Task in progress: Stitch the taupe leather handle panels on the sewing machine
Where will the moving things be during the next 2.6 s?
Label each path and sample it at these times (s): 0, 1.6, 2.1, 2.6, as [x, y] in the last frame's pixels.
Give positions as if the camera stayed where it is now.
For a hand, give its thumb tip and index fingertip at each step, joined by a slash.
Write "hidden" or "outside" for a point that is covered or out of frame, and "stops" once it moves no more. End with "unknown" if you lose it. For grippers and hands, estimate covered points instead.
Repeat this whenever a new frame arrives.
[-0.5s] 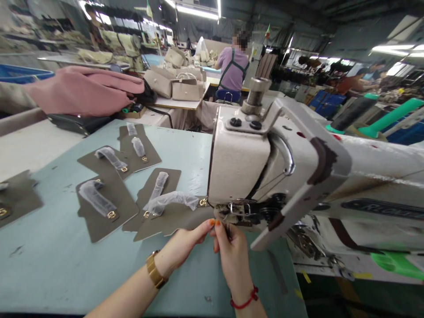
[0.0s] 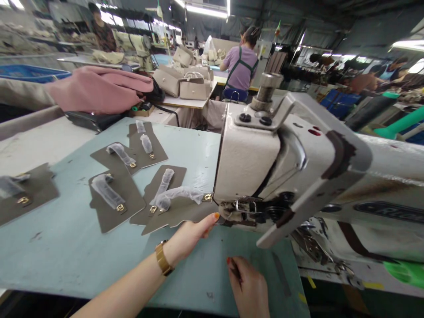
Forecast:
taupe leather panel with wrapped handle: [182, 212] [181, 254] [180, 247] [200, 268]
small dark thread snips: [237, 272] [249, 269] [220, 233] [234, 234]
left hand: [215, 218]/[209, 234] [221, 244]/[222, 264] unknown
right hand: [230, 263]/[228, 272] [240, 259]/[234, 262] [213, 223]/[204, 231] [221, 227]/[219, 240]

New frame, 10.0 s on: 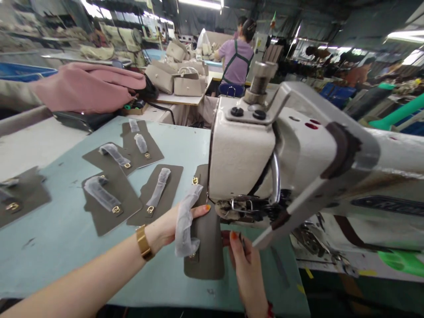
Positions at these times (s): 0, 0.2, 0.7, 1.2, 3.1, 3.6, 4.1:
taupe leather panel with wrapped handle: [203, 226] [202, 231] [201, 228] [202, 221] [207, 223] [205, 215] [198, 215]
small dark thread snips: [244, 245] [231, 238] [229, 237] [229, 232] [249, 230] [235, 234] [232, 239]
left hand: [207, 211]/[212, 203] [208, 213]/[214, 208] [206, 213]/[214, 213] [207, 207]/[215, 207] [217, 211]/[214, 207] unknown
right hand: [229, 234]/[219, 244] [219, 228]/[219, 246] [217, 228]/[218, 246] [217, 223]/[222, 242] [233, 226]/[245, 243] [220, 225]/[218, 238] [218, 227]/[216, 247]

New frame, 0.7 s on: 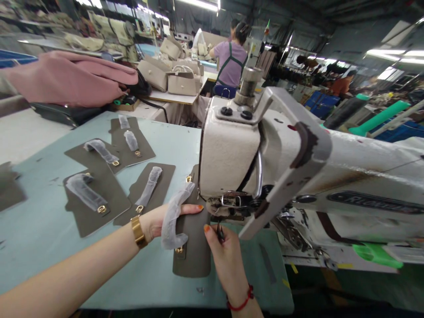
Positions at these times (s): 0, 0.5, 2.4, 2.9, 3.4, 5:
taupe leather panel with wrapped handle: [192, 226] [193, 219] [199, 221] [196, 213] [189, 213] [190, 209]
small dark thread snips: [220, 234] [220, 229] [239, 227] [226, 231] [223, 236] [223, 259]
left hand: [198, 210]/[206, 211] [199, 205]/[207, 205] [208, 209]/[206, 205] unknown
right hand: [208, 225]/[209, 243] [209, 221]/[213, 239] [224, 223]/[235, 240] [211, 223]/[209, 236] [209, 224]/[207, 244] [210, 249]/[205, 264]

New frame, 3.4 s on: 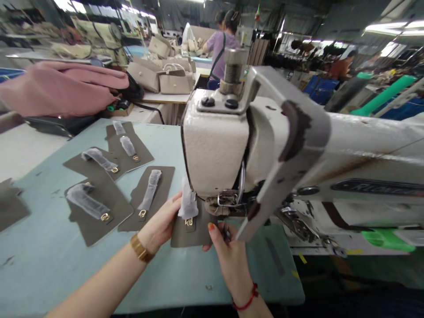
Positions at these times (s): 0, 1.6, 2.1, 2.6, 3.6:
taupe leather panel with wrapped handle: [191, 214] [191, 210] [186, 202] [185, 197] hidden
small dark thread snips: [227, 234] [229, 257] [225, 259] [226, 260] [230, 259]
left hand: [196, 202]/[200, 198] [204, 229]/[203, 248] [203, 218]/[200, 235] [204, 209]/[198, 223] unknown
right hand: [211, 224]/[211, 244] [215, 248]/[212, 263] [214, 251]/[212, 268] [215, 252]/[212, 269] [217, 252]/[220, 271]

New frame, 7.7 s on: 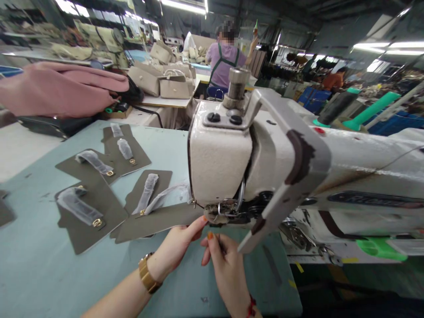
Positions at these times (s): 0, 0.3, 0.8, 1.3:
small dark thread snips: [222, 248] [220, 288] stops
left hand: [204, 219]/[202, 235] [205, 218]/[199, 234] [205, 215]/[200, 227] [206, 214]/[206, 225]
right hand: [212, 235]/[203, 252] [222, 280]/[216, 283] stops

